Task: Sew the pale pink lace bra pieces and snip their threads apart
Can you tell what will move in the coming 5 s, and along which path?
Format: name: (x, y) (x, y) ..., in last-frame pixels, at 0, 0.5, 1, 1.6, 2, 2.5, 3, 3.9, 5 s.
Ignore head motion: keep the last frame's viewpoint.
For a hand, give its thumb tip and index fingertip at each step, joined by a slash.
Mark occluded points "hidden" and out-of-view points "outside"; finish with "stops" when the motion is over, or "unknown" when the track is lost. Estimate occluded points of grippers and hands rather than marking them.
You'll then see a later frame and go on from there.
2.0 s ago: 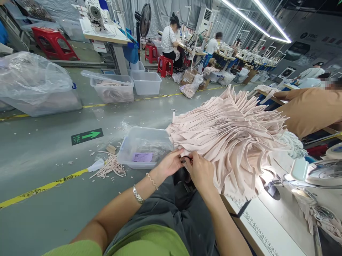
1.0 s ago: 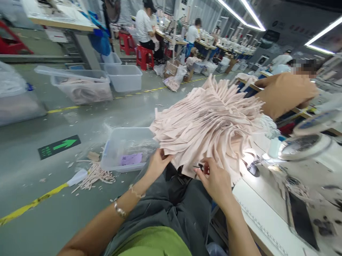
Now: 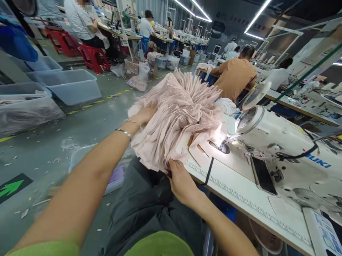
black thread snips: (191, 164) (197, 164) (146, 149) (147, 144) (137, 142) (146, 149) (140, 147) (149, 154) (151, 173)
left hand: (159, 112)/(160, 110) (127, 136)/(123, 139) (119, 129)/(124, 128) (127, 135)/(130, 135) (128, 135)/(131, 134) (132, 141)/(130, 140) (134, 143)/(134, 144) (147, 155)/(145, 152) (147, 147)/(146, 147)
right hand: (174, 175)/(167, 161) (193, 161)/(188, 157) (144, 152)/(147, 150) (144, 146)/(148, 144) (138, 144)/(141, 142) (144, 150)/(149, 148) (141, 148)/(145, 145) (148, 155)/(153, 154) (153, 164)/(153, 168)

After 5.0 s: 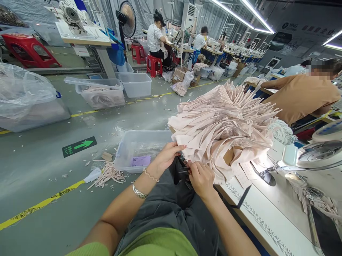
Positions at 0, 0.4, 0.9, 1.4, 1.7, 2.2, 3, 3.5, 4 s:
black thread snips: (187, 170) (187, 171) (187, 172) (185, 156) (191, 157) (185, 159) (192, 170) (198, 182) (203, 185)
left hand: (189, 146)/(187, 145) (193, 146)/(189, 144) (186, 141)/(182, 141) (183, 141)/(183, 140) (186, 156)/(185, 155) (179, 146)/(178, 144) (185, 155)/(184, 152) (196, 166)/(195, 162) (195, 167)/(193, 160)
right hand: (191, 163)/(188, 166) (189, 163)/(189, 169) (192, 164)/(190, 169) (187, 157)/(189, 157) (190, 156)/(192, 158) (186, 161)/(189, 162) (194, 171)/(196, 173) (196, 182)/(198, 180) (206, 180)/(197, 187)

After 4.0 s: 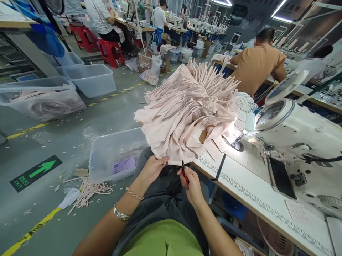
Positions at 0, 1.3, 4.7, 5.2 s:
stack of pale pink bra pieces: (187, 110) (188, 110) (180, 116) (188, 121)
black thread snips: (184, 171) (213, 153) hidden hidden
left hand: (172, 157)/(170, 151) (200, 157)/(198, 157) (158, 101)/(152, 107) (162, 125)/(162, 123)
right hand: (185, 166)/(179, 174) (215, 153)/(216, 154) (204, 139)/(197, 139) (193, 151)/(177, 145)

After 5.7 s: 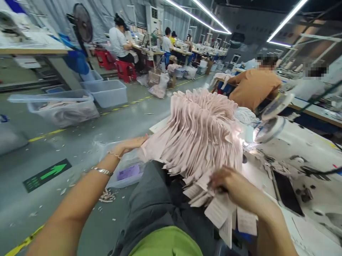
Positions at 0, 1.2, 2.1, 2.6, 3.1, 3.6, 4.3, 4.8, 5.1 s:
stack of pale pink bra pieces: (198, 142) (204, 145) (206, 144) (209, 144) (208, 143) (206, 144) stops
black thread snips: hidden (143, 155) (147, 165) (156, 164) (152, 172) (149, 163) (148, 166) (153, 168) (153, 172)
left hand: (154, 140)/(152, 146) (128, 155)/(134, 146) (130, 161)/(139, 157) (157, 179)/(156, 172) (133, 160)/(143, 159) (138, 165)/(145, 163) (135, 164)/(143, 160) (145, 172)/(146, 162) (141, 170)/(140, 157)

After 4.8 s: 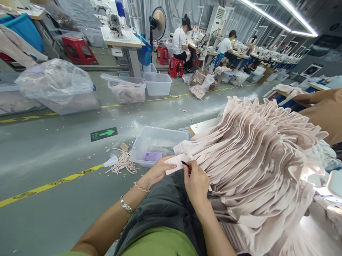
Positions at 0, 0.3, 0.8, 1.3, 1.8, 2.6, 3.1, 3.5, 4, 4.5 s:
black thread snips: (186, 165) (187, 169) (183, 169) (184, 166) (190, 173) (188, 166) (186, 166) (186, 164) (184, 166) (187, 166)
left hand: (179, 166)/(181, 156) (176, 163)/(177, 149) (174, 155)/(178, 149) (189, 187)/(189, 180) (176, 157)/(178, 156) (181, 176)/(183, 171) (172, 156)/(179, 156) (183, 173)/(185, 166) (175, 156)/(183, 156) (180, 165)/(182, 162)
right hand: (187, 164)/(188, 165) (185, 169)/(187, 168) (184, 169)/(184, 170) (184, 165)/(186, 167) (188, 172)/(189, 170) (187, 164)/(188, 165) stops

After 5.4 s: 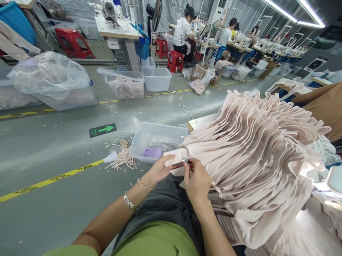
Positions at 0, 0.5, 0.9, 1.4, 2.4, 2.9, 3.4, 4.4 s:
left hand: (178, 158)/(181, 156) (175, 153)/(182, 155) (176, 156)/(179, 155) (176, 155)/(181, 153) (175, 151)/(185, 155) (176, 156)/(179, 154) stops
right hand: (187, 162)/(188, 161) (185, 163)/(186, 165) (186, 164)/(187, 163) (186, 163)/(187, 165) (185, 164)/(186, 166) (186, 165)/(188, 164) (186, 162)/(186, 164) (189, 167)/(190, 168)

